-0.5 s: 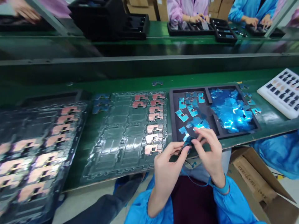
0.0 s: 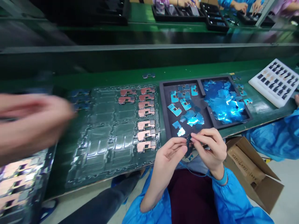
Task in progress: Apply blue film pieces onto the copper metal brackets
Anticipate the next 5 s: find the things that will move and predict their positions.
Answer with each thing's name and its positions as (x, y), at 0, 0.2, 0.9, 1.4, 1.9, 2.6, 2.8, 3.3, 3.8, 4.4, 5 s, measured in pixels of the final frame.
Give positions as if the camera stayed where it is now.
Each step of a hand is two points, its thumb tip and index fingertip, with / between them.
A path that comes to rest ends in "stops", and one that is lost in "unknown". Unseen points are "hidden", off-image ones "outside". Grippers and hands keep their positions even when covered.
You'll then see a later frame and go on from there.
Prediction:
copper metal bracket: (189, 144) (191, 147) (193, 146) (183, 133) (171, 139) (132, 151) (145, 149) (150, 153) (149, 153) (155, 152) (155, 152)
copper metal bracket: (185, 104) (185, 104) (185, 104) (185, 104) (185, 104) (185, 104) (185, 104) (185, 104) (185, 104) (187, 106) (180, 96)
blue film piece: hidden hidden (195, 150) (187, 141) (234, 113) hidden hidden hidden hidden hidden hidden
left hand: (187, 145)/(187, 141) (190, 146)/(190, 138) (192, 145)/(191, 140) (181, 129)/(183, 128) (170, 132)/(166, 135) (131, 150)/(134, 145) (146, 151)/(148, 152) (148, 152)/(151, 152) (146, 153)/(151, 149) (185, 107)/(184, 106) (182, 96)/(177, 93)
right hand: (194, 138)/(191, 135) (197, 143)/(192, 139) (198, 146)/(195, 145) (200, 157)/(194, 160) (234, 113)/(232, 110) (224, 108)/(224, 106) (225, 109)/(224, 106) (226, 108)/(224, 105) (232, 104)/(229, 103) (237, 98)/(233, 94) (228, 101)/(224, 96)

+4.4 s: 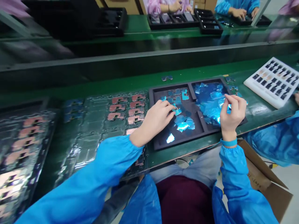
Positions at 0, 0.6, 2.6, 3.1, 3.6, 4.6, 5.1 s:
copper metal bracket: (177, 111) (168, 101) hidden hidden (147, 158) (149, 156) (151, 161)
blue-filmed metal bracket: hidden hidden hidden (250, 109) (247, 110) (238, 113) (238, 113)
left hand: (174, 112)/(174, 111) (170, 102)/(165, 99) unknown
right hand: (226, 101)/(223, 97) (217, 105)/(213, 99) (173, 70)/(180, 66) (252, 101)/(258, 98) (214, 116)/(216, 103) (155, 149)/(151, 150) (161, 160)/(142, 158)

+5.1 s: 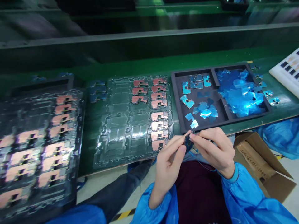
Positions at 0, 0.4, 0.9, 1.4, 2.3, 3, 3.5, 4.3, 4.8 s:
copper metal bracket: (189, 141) (187, 140) (183, 135) (173, 131) (134, 114) (141, 104) stops
copper metal bracket: hidden hidden hidden hidden hidden hidden hidden (197, 82) (203, 98)
blue film piece: hidden (188, 146) (191, 148) (237, 126) hidden hidden (240, 107) hidden hidden
left hand: (186, 144)/(191, 138) (183, 140)/(185, 135) (179, 132)/(181, 131) (184, 136)/(177, 130) (127, 110)/(133, 107) (135, 103)/(141, 103) (145, 103)/(149, 98) (196, 88)/(199, 87) (209, 103)/(211, 93)
right hand: (196, 141)/(188, 136) (196, 148)/(188, 147) (199, 162)/(195, 165) (250, 120)/(253, 117) (248, 100)/(249, 93) (247, 101)/(239, 99) (240, 101)/(237, 96) (261, 103)/(254, 91) (220, 107)/(218, 102)

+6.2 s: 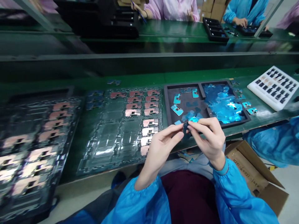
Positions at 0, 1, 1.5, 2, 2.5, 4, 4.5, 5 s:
copper metal bracket: (185, 128) (179, 126) (165, 122) (122, 130) (130, 125) stops
copper metal bracket: (177, 110) (177, 110) (177, 110) (177, 110) (177, 110) (175, 118) (180, 127) (182, 128)
blue film piece: hidden (182, 134) (224, 117) hidden hidden hidden hidden hidden
left hand: (184, 133)/(184, 126) (176, 125)/(175, 121) (164, 118)/(162, 120) (126, 128)/(128, 125) (131, 122)/(134, 123) (172, 119)/(173, 118) (179, 125)/(181, 124) (181, 131)/(182, 120)
right hand: (193, 126)/(187, 123) (190, 145)/(185, 145) (222, 118)/(221, 115) (225, 107)/(230, 98) (218, 109)/(223, 100) (177, 122)/(176, 114) (184, 122)/(181, 124) (187, 122)/(182, 119)

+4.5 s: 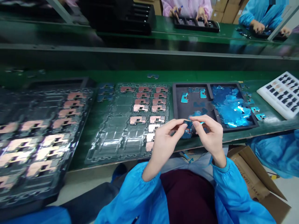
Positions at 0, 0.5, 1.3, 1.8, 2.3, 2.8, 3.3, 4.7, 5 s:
copper metal bracket: (188, 127) (189, 128) (183, 125) (173, 119) (175, 124) (139, 132) (136, 130) hidden (137, 127)
copper metal bracket: (153, 77) (153, 77) (153, 77) (153, 77) (153, 77) (153, 77) (153, 77) (183, 65) (202, 102)
blue film piece: hidden (189, 134) (186, 133) (228, 125) hidden hidden hidden hidden hidden
left hand: (188, 125)/(189, 124) (189, 131)/(191, 120) (182, 125)/(184, 117) (174, 118)/(173, 116) (178, 124)/(175, 121) (147, 131)/(144, 125) (132, 126)/(138, 127) (179, 76)/(178, 79) (191, 121)/(189, 118)
right hand: (193, 122)/(190, 124) (196, 123)/(191, 119) (194, 140)/(187, 139) (227, 126)/(227, 122) (202, 121)/(204, 113) (186, 133)/(181, 134) (190, 131)/(185, 131) (207, 123)/(202, 121) (192, 113)/(191, 111)

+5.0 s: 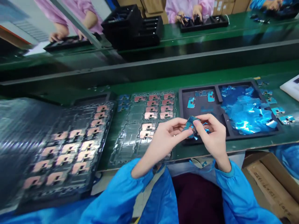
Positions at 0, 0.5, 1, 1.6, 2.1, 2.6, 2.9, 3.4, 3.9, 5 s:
copper metal bracket: (191, 124) (182, 140) (174, 147) (168, 139) (176, 140) (185, 140) (186, 141) (185, 145) (177, 151) (144, 146)
blue film piece: hidden hidden (181, 149) (179, 144) (251, 124) hidden hidden hidden hidden hidden
left hand: (194, 131)/(193, 127) (186, 140)/(186, 137) (180, 144)/(181, 137) (173, 134)/(173, 131) (177, 135)/(176, 133) (186, 140)/(182, 132) (186, 141)/(181, 135) (187, 140)/(184, 138) (187, 143)/(186, 145) (144, 140)/(150, 138)
right hand: (195, 122)/(195, 119) (197, 127)/(188, 129) (188, 142)/(178, 138) (189, 159)/(180, 158) (252, 125)/(251, 121) (195, 141)/(198, 127) (193, 139)/(192, 138) (196, 140)/(194, 143) (189, 145)/(188, 152) (200, 141)/(195, 143)

